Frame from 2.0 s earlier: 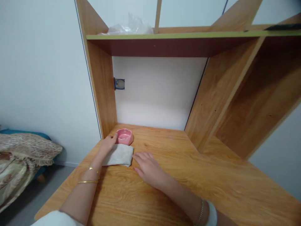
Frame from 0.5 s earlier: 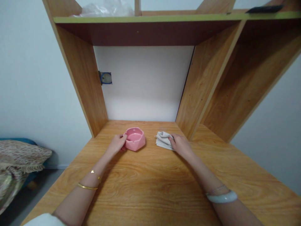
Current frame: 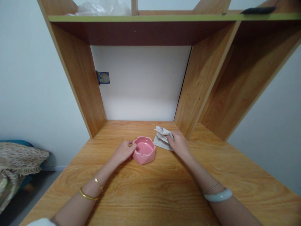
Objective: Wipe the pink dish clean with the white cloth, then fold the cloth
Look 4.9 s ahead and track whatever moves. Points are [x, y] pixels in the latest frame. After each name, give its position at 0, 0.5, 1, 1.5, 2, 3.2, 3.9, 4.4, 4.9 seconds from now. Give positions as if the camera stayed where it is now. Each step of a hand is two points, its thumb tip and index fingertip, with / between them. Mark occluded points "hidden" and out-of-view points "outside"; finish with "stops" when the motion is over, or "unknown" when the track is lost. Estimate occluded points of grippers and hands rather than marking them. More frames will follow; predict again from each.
pink faceted dish: [144, 150] [144, 155] [149, 152] [150, 140] [149, 142] [150, 137] [149, 140] [149, 147] [150, 142]
white cloth: [163, 138] [150, 144] [156, 147] [159, 149] [159, 152] stops
left hand: [136, 145]/[137, 151] [137, 143]/[139, 142] [145, 150]/[141, 138] [154, 154]/[139, 132] [152, 155]/[141, 133] [152, 152]/[139, 133] [150, 153]/[141, 134] [151, 157]/[144, 137] [148, 149]/[139, 132]
right hand: [167, 136]/[167, 137] [148, 147]/[148, 146] [155, 149]/[154, 137] [158, 144]/[155, 140] [152, 144]/[154, 138] [155, 142]/[153, 138] [152, 144]/[157, 135] [157, 147]/[160, 131] [160, 144]/[159, 131]

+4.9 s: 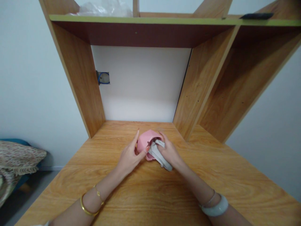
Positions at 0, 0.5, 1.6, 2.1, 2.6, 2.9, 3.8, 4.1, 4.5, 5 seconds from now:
pink faceted dish: [148, 143] [148, 143] [147, 144] [145, 155] [149, 140] [147, 143] [148, 140] [141, 140] [132, 135] [135, 135]
white cloth: [159, 154] [159, 156] [158, 156] [157, 160] [158, 156] [156, 156] [158, 155] [154, 151] [156, 157] [148, 161]
left hand: [147, 150]/[138, 133] [153, 156]/[142, 135] [150, 156]/[141, 133] [145, 159]/[144, 138] [151, 156]/[138, 134] [147, 156]/[138, 133] [150, 154]/[138, 132] [141, 143]/[135, 135] [128, 135]/[128, 137] [129, 135]/[129, 137]
right hand: [158, 145]/[158, 132] [154, 144]/[162, 130] [155, 146]/[161, 130] [154, 151]/[152, 133] [156, 144]/[156, 133] [153, 147]/[158, 132] [158, 144]/[160, 130] [156, 141]/[162, 129] [156, 140]/[160, 133] [155, 150]/[154, 151]

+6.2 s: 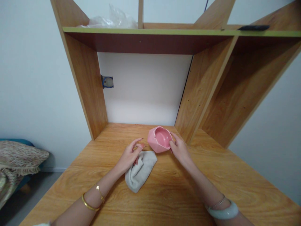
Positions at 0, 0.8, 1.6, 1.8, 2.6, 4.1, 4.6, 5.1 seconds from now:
pink faceted dish: [160, 139] [173, 143] [174, 143] stops
white cloth: [141, 170] [141, 170] [141, 170] [141, 170] [140, 170] [151, 155] [150, 150] [151, 142]
left hand: [143, 146]/[143, 140] [140, 146]/[143, 149] [141, 146]/[143, 151] [140, 147]/[142, 150] [139, 146]/[141, 150] [136, 158]/[142, 152] [134, 156]/[136, 154] [127, 144]/[131, 142]
right hand: [170, 142]/[166, 132] [182, 140]/[179, 136] [182, 140]/[179, 136] [181, 139]/[181, 135] [152, 163]/[157, 165] [163, 142]/[165, 140] [166, 140]/[168, 138] [164, 145]/[163, 138]

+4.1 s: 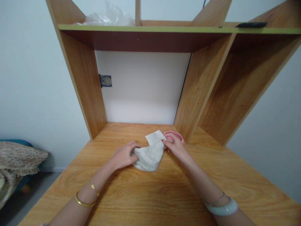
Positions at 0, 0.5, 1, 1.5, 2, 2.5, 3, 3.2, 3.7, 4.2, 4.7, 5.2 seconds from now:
white cloth: [150, 154] [149, 148] [150, 140] [153, 150] [151, 153] [143, 157] [137, 159] [137, 159] [138, 159] [135, 160] [138, 160] [145, 163]
left hand: [135, 157]/[141, 150] [133, 155]/[135, 153] [126, 143]/[130, 141] [135, 157]/[140, 161] [145, 171]/[157, 163] [123, 147]/[124, 152] [124, 148]/[125, 152] [128, 149]/[132, 144] [132, 152]/[139, 140] [128, 148]/[133, 150] [125, 151]/[128, 158] [127, 151]/[131, 154]
right hand: [161, 141]/[164, 138] [165, 138]/[167, 137] [163, 143]/[162, 136] [167, 143]/[165, 137] [162, 144]/[162, 142] [157, 146]/[157, 144] [146, 155]/[146, 152] [147, 153]/[147, 151] [147, 153]/[147, 150] [142, 159]/[140, 153] [153, 150]/[150, 145] [161, 160]/[157, 153]

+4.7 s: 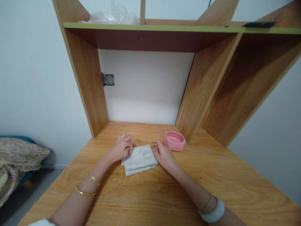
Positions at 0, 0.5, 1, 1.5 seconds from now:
white cloth: [140, 159] [146, 162] [177, 161] [181, 161]
left hand: [127, 150]/[129, 156] [128, 150]/[132, 153] [129, 152]/[136, 151] [133, 154]/[140, 150]
right hand: [154, 149]/[152, 144] [162, 160]/[158, 152] [191, 160]/[188, 161] [182, 150]/[179, 150]

